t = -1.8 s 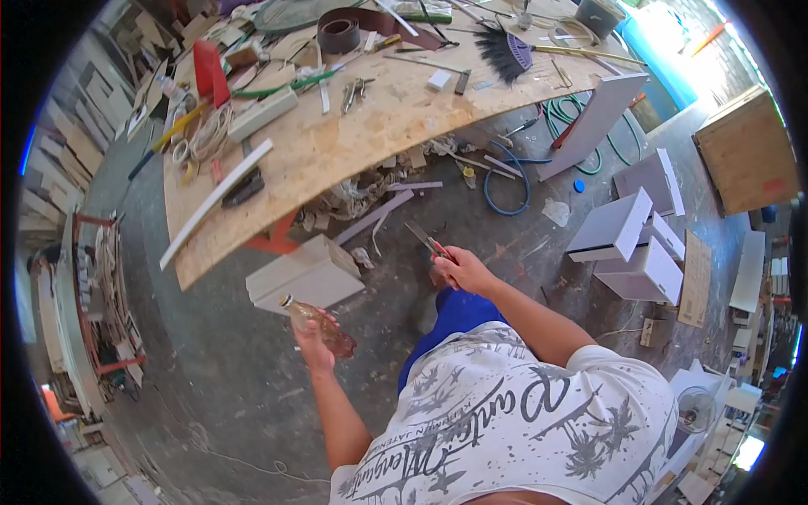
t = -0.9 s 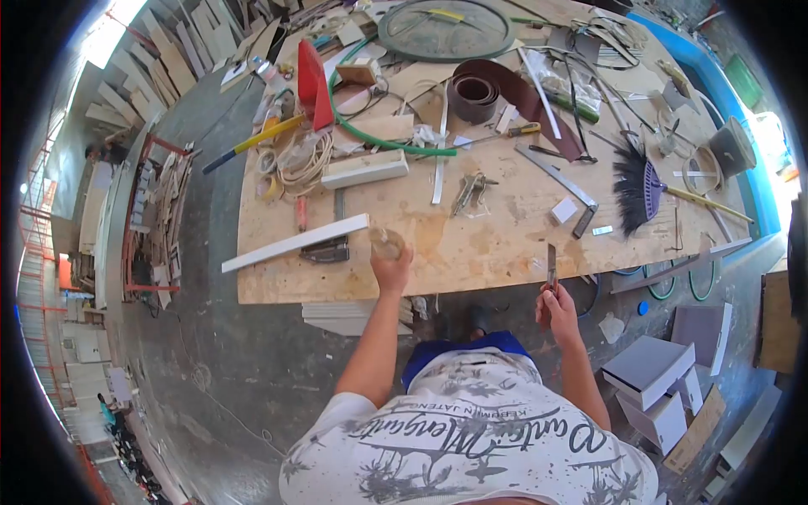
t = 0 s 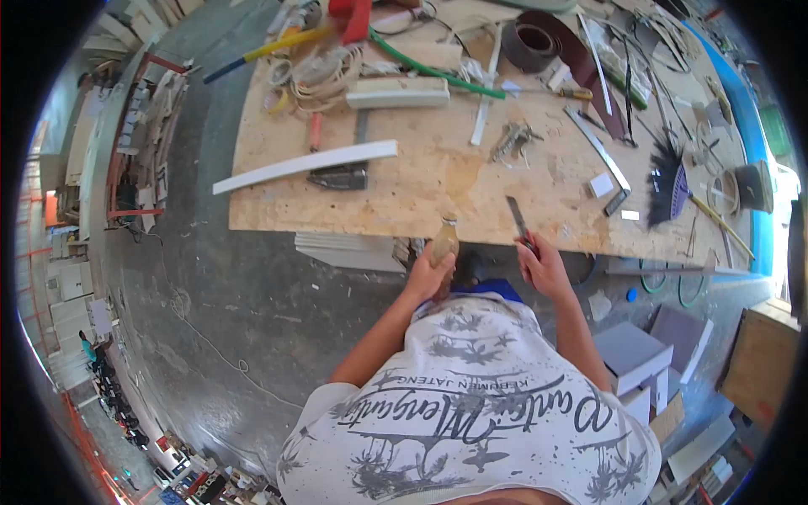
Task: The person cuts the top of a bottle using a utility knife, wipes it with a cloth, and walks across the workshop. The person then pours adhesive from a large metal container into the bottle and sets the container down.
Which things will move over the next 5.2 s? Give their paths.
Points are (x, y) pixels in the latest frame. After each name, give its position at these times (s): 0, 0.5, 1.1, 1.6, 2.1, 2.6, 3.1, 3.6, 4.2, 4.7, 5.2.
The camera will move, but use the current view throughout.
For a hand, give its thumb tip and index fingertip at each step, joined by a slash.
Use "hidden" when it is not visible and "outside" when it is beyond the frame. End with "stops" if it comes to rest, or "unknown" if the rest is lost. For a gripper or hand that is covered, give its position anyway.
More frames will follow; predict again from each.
clear plastic bottle with amber residue: (443, 246) (442, 254) (429, 266) (363, 313) (393, 257) (424, 255) (421, 257) (452, 257) (451, 257) (449, 254) (457, 253)
red utility knife: (524, 232) (493, 232) (493, 93) (516, 16) (761, 137) (784, 261) (767, 258) (529, 241) (480, 243) (477, 239) (477, 232)
white cloth: hidden hidden hidden (478, 45) (616, 79) (664, 205) (636, 211) (621, 203) stops
left hand: (453, 256)/(449, 248) (448, 257)/(446, 263) (433, 272)/(433, 276) (362, 310)/(369, 313) (397, 255)/(397, 261) (427, 254)/(424, 256) (428, 258)/(424, 257) (460, 260)/(452, 260) (456, 255)/(455, 262) (456, 253)/(451, 262) (471, 261)/(440, 255)
right hand: (520, 246)/(517, 245) (495, 249)/(496, 244) (484, 109)/(486, 112) (496, 23)/(499, 25) (751, 136)/(750, 123) unknown

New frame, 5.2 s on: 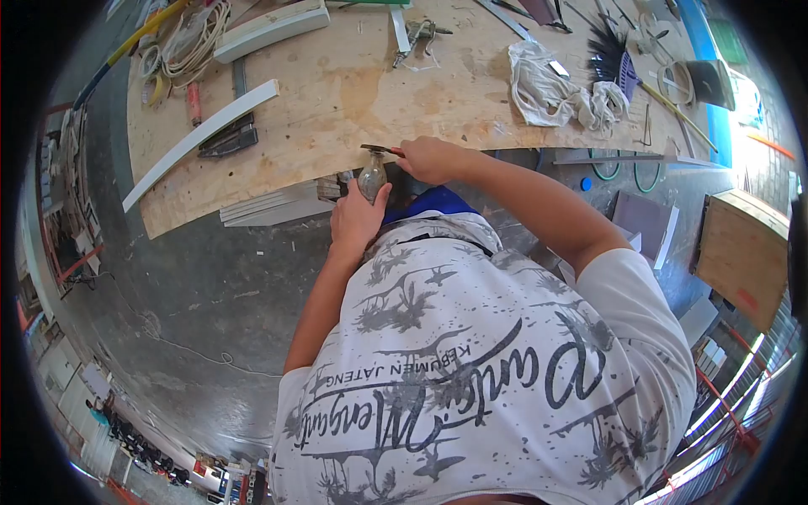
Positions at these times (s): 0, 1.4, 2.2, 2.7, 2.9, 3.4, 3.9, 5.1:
red utility knife: (390, 151) (399, 159) (400, 161) (399, 161) (401, 161) (400, 162) (400, 161) (392, 130)
left hand: (390, 186)/(355, 188) (374, 185)/(363, 187) (372, 184)/(364, 186) (373, 184)/(364, 186) (372, 184)/(364, 187) (372, 184)/(363, 187) (371, 186)/(364, 187) (371, 198)/(346, 172)
right hand: (398, 163)/(405, 156) (410, 172)/(416, 163) (411, 175)/(419, 165) (409, 176)/(417, 167) (411, 177)/(418, 167) (410, 177)/(418, 167) (410, 177)/(418, 168) (394, 154)/(408, 146)

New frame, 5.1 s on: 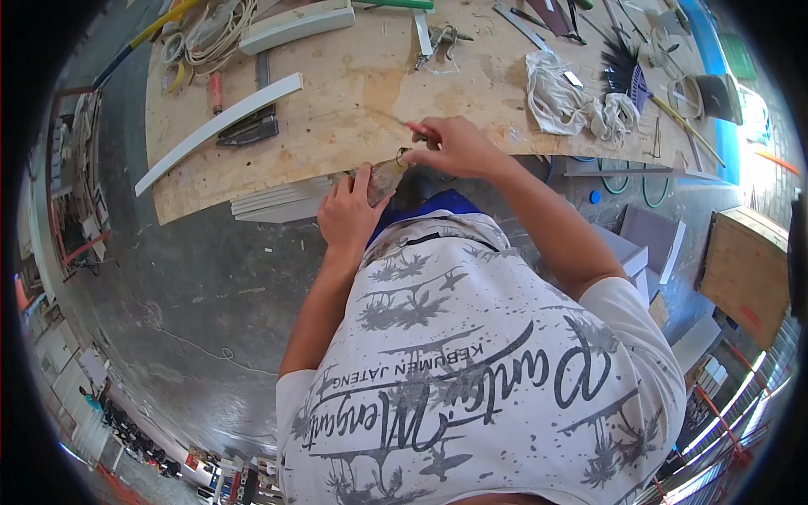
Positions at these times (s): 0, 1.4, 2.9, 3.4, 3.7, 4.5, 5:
clear plastic bottle with amber residue: (384, 181) (398, 167) (304, 183) (280, 144) (267, 140) (288, 131) (290, 130)
red utility knife: (414, 128) (428, 123) (543, 71) (528, 106) (542, 120) (491, 126) (473, 126)
small bottle-neck ring: (403, 157) (412, 128) (513, 122) stops
left hand: (390, 193)/(367, 166) (415, 186)/(375, 152) (290, 188)/(314, 147) (303, 139)/(294, 135) (292, 126)/(279, 119) (318, 138)/(297, 128) (336, 188)/(303, 169)
right hand: (415, 150)/(429, 144) (420, 139)/(430, 130) (530, 87)/(532, 68) (522, 125)/(519, 113) (538, 137)/(536, 123) (490, 146)/(488, 116) (486, 147)/(477, 117)

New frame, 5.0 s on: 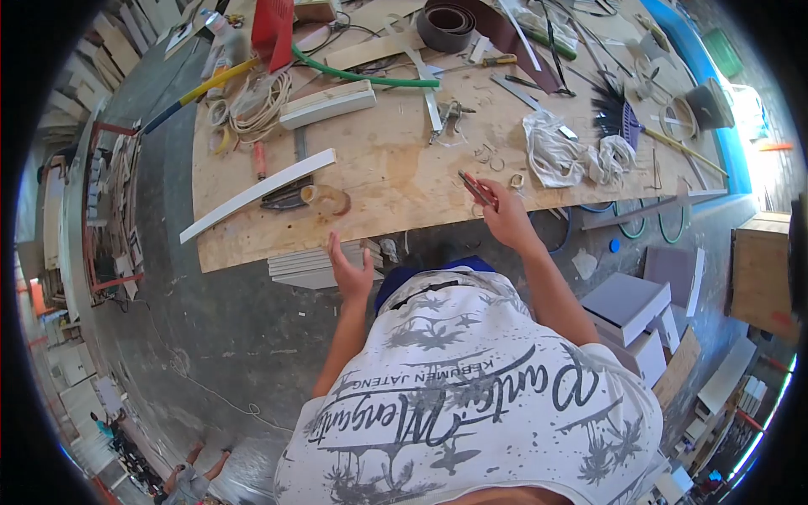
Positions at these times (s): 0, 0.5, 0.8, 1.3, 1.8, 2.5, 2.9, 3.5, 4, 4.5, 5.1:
clear plastic bottle with amber residue: (327, 199) (327, 199) (327, 199) (311, 190) (299, 204) (326, 204) (328, 205) (329, 205) (323, 196) (330, 202) (347, 211)
red utility knife: (478, 189) (477, 191) (482, 190) (492, 195) (491, 194) (482, 207) (478, 202) (476, 194) (484, 201) (450, 186) (427, 166)
white cloth: (572, 155) (572, 155) (572, 155) (572, 155) (572, 155) (572, 155) (572, 155) (572, 155) (572, 155) (572, 155) (596, 159)
left hand: (367, 250)/(339, 232) (387, 269)/(374, 247) (358, 240)/(327, 233) (292, 196)/(278, 174) (269, 210)/(276, 169) (344, 206)/(325, 199) (349, 225)/(319, 211) (353, 224)/(321, 209) (321, 198)/(316, 191) (334, 202)/(325, 194) (364, 215)/(342, 200)
right hand: (491, 206)/(482, 181) (491, 200)/(481, 184) (495, 196)/(485, 186) (505, 204)/(495, 190) (505, 202)/(495, 190) (490, 224)/(482, 195) (486, 224)/(479, 199) (480, 213)/(479, 193) (488, 220)/(483, 201) (466, 212)/(467, 184) (543, 182)/(553, 167)

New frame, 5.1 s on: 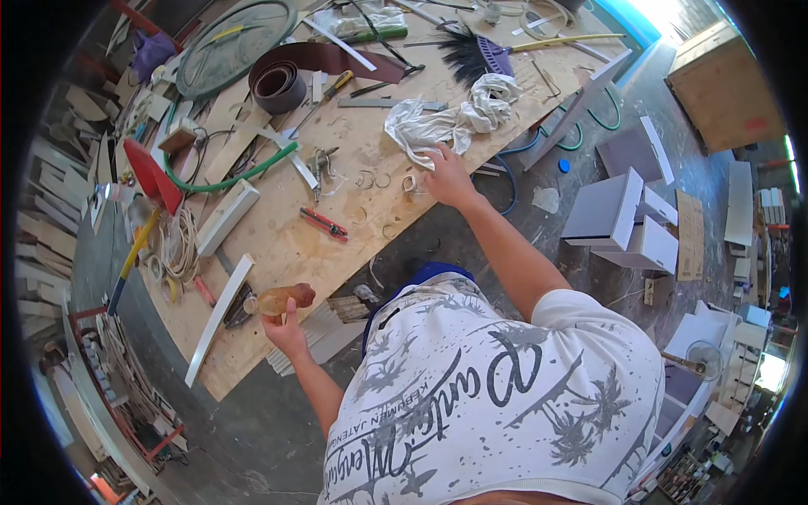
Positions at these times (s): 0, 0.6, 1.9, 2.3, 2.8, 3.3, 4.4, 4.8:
clear plastic bottle with amber residue: (280, 300) (299, 290) (273, 468) (280, 443) (296, 341) (269, 396) (257, 388) (276, 361)
white cloth: (448, 122) (452, 117) (269, 378) (257, 389) (349, 328) (323, 356) (286, 365) (291, 331)
long black strap: (385, 40) (385, 40) (376, 32) (339, 88) (371, 102) (364, 176) (300, 232) (335, 311)
left hand: (290, 299)/(270, 295) (312, 291)/(287, 286) (308, 338)/(268, 345) (278, 350)/(246, 360) (385, 319)/(357, 312) (315, 351)/(296, 358) (261, 406)/(280, 365) (272, 391)/(269, 338)
right hand: (427, 171)/(429, 150) (448, 149)/(443, 147) (403, 79)/(406, 75) (355, 202)/(343, 205) (397, 258)/(397, 269) (415, 104)/(407, 97) (356, 277)/(336, 254) (361, 355)/(353, 341)

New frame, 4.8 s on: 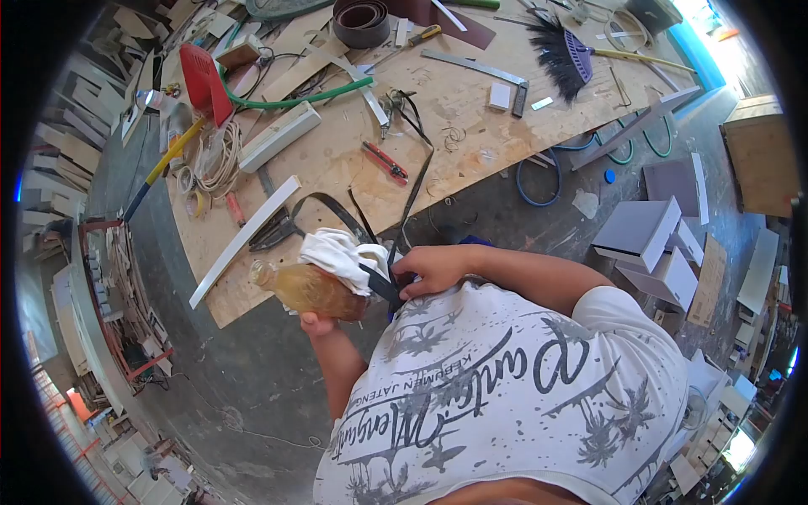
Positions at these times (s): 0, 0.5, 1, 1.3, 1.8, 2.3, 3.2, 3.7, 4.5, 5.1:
clear plastic bottle with amber residue: (311, 289) (293, 248) (300, 215) (285, 274) (360, 366) (339, 366) (307, 433) (287, 460) (291, 471) outside
white cloth: (341, 258) (337, 229) (314, 191) (267, 248) (333, 365) (464, 428) hidden hidden hidden hidden
long black strap: (391, 246) (468, 213) hidden hidden hidden hidden hidden hidden hidden hidden
left hand: (299, 321)/(308, 263) (285, 257)/(288, 230) (300, 219)/(297, 204) (304, 274)/(274, 266) (378, 363)/(349, 363) (515, 436)/(518, 433) (452, 433)/(450, 431) (417, 450)/(417, 449) outside outside
right hand: (406, 300)/(398, 284) (545, 232)/(537, 231) (632, 320)/(622, 322) (495, 211)/(494, 214) (389, 365)/(355, 354) (356, 372)/(350, 363) (315, 433)/(315, 431) (295, 461)/(291, 457) (298, 475)/(296, 471) outside/(271, 504)

